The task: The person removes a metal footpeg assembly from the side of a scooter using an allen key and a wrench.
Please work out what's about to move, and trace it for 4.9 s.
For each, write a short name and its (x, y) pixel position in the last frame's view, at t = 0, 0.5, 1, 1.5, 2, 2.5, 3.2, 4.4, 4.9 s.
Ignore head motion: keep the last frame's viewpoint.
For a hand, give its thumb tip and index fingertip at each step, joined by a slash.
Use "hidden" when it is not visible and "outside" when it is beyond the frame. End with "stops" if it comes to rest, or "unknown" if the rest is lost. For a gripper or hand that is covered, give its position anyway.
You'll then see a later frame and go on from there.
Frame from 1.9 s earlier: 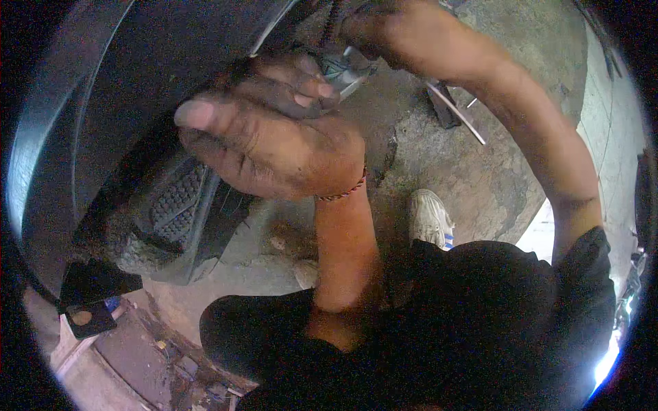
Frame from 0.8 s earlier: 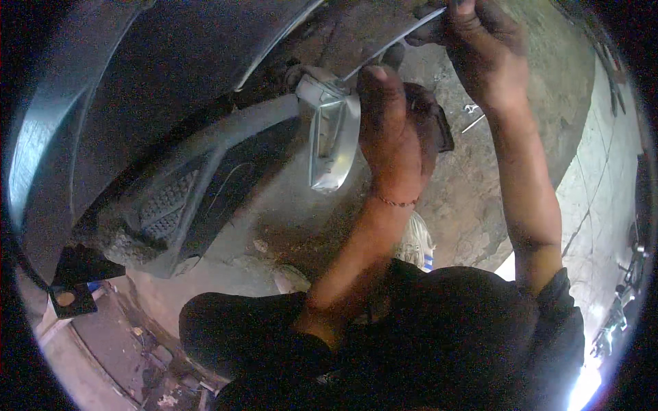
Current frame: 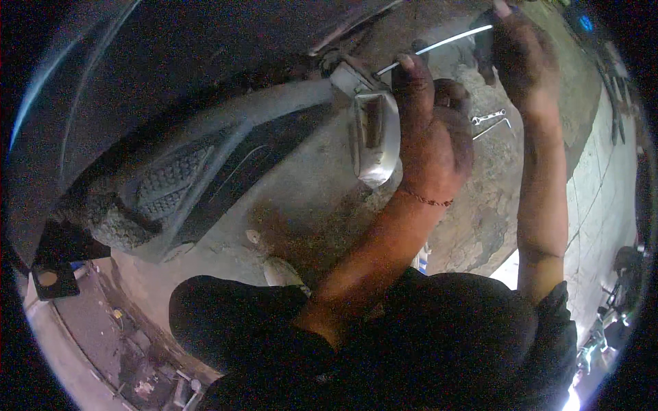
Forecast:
long silver allen key: (434, 46) (432, 41) (424, 50) (428, 48) (453, 37) (465, 158) (435, 211) stops
left hand: (407, 60)/(428, 66) (400, 56)/(418, 68) (397, 57)/(423, 70) (402, 65)/(423, 54) (377, 115)/(380, 98) (354, 143)/(344, 133) (388, 171)/(375, 157) (379, 124)/(380, 112) (370, 121)/(360, 105)
right hand: outside/(489, 28) (490, 12)/(475, 7) (491, 11)/(491, 28) (495, 17)/(485, 18) (483, 30)/(486, 6) (480, 104)/(478, 98) (405, 156)/(406, 147) (417, 144)/(417, 139) (410, 156)/(409, 150)

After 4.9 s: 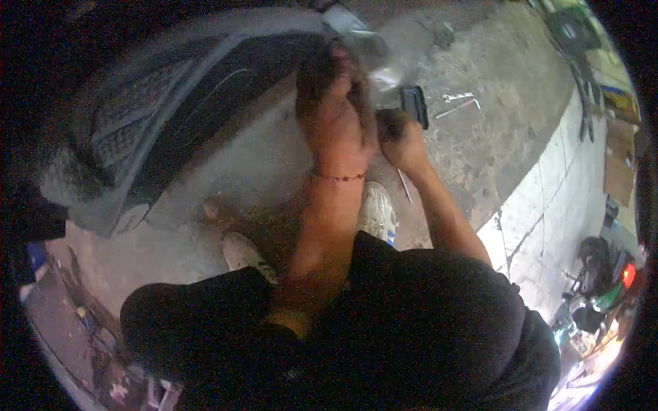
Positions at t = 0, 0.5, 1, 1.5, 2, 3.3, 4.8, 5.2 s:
long silver allen key: (404, 185) (404, 185) (404, 185) (404, 185) (404, 185) (404, 185) hidden (477, 26)
silver open-end wrench: (459, 97) (459, 97) (459, 97) (459, 97) (475, 96) (337, 89) (358, 83) (361, 100)
left hand: (346, 71)/(337, 55) (350, 57)/(349, 53) (333, 66)/(340, 59) (325, 64)/(330, 57) (318, 73)/(323, 65) (356, 68)/(356, 54) (308, 62)/(331, 53) (301, 68)/(328, 65)
right hand: (379, 121)/(377, 116) (410, 80)/(410, 78) (454, 77)/(454, 75) (394, 141)/(399, 131) (441, 102)/(447, 93) (391, 98)/(401, 90) (393, 171)/(400, 158) (495, 14)/(487, 4)

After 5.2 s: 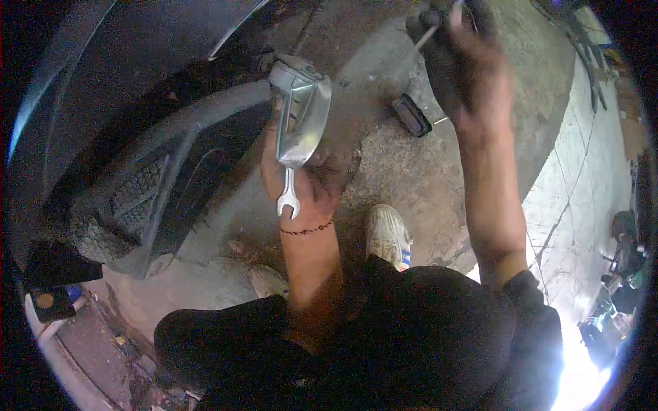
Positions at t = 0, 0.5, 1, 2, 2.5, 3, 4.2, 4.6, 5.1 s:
long silver allen key: (430, 32) (348, 34) (336, 37) (355, 28) (359, 22) (359, 19) stops
silver open-end wrench: (289, 173) (301, 174) (293, 166) (285, 113) (300, 165) (304, 164) (326, 157) (297, 159) (309, 158)
silver metal footpeg: (303, 121) (303, 121) (303, 121) (303, 121) (303, 121) (303, 121) (305, 74) (325, 83) (314, 110)
left hand: (275, 122)/(300, 112) (284, 108)/(302, 96) (289, 108)/(307, 96) (327, 99)/(326, 95) (327, 112)/(319, 102) (299, 103)/(318, 95) (314, 107)/(318, 85) (316, 102)/(314, 95) (317, 97)/(312, 97)
right hand: (451, 9)/outside outside outside outside outside outside outside outside outside

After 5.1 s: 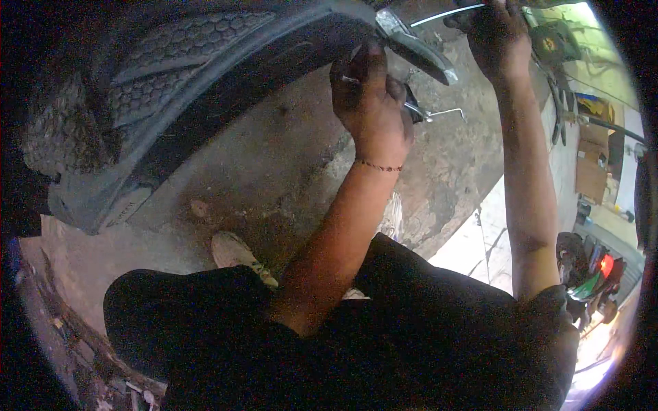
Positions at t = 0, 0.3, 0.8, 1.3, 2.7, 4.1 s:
silver open-end wrench: (389, 98) (391, 93) (385, 95) (391, 96) (409, 97) (379, 97)
left hand: (379, 54)/(369, 52) (388, 51)/(376, 50) (385, 49)/(376, 50) (394, 59)/(375, 47) (404, 67)/(399, 51) (374, 70)/(378, 67)

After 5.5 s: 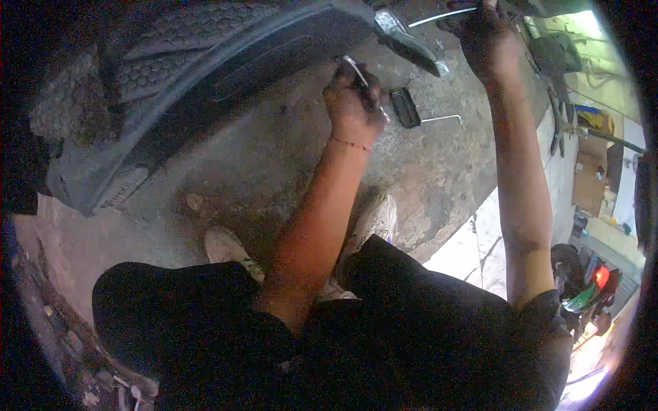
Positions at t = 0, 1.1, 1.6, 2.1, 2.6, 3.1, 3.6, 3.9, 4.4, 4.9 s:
long silver allen key: (444, 15) (442, 13) (441, 17) (430, 12) (438, 13) (440, 15) (441, 16) (448, 20) stops
silver open-end wrench: (365, 85) (382, 48) (378, 50) (389, 90) (387, 91) (394, 94) (399, 104) (412, 133) (407, 130) (403, 128)
silver metal footpeg: (415, 51) (415, 51) (415, 51) (406, 46) (415, 47) (408, 36) (414, 49) (423, 62) (416, 62) (404, 56)
left hand: (346, 57)/(360, 65) (380, 47)/(387, 60) (382, 59)/(375, 61) (358, 46)/(384, 60) (368, 39)/(387, 52) (372, 43)/(390, 50) (384, 49)/(395, 62) (405, 68)/(392, 57) (405, 69)/(385, 52) (361, 51)/(390, 67)
right hand: outside outside outside outside outside outside outside (484, 4)/outside (456, 20)/(463, 9) (504, 4)/(477, 9)

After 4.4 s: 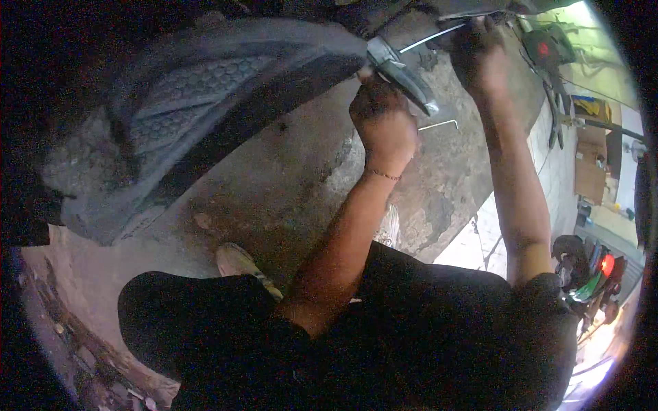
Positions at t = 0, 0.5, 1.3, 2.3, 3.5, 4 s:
long silver allen key: (433, 37) (437, 39) hidden (404, 50) (386, 44) (430, 51)
silver open-end wrench: (403, 148) (399, 145) (396, 131) (383, 134) (389, 154) hidden
silver metal footpeg: (408, 85) (394, 79) (397, 97) (397, 97) (365, 84) (365, 72)
left hand: (398, 89)/(378, 74) (356, 75)/(384, 87) (371, 80)/(393, 110) (348, 89)/(373, 103) (375, 100)/(367, 91) (381, 95)/(365, 77)
right hand: (446, 33)/(452, 21) (493, 15)/(467, 22) (538, 36)/(516, 21) (413, 58)/(407, 39) (393, 47)/(384, 48) (440, 58)/(425, 70)

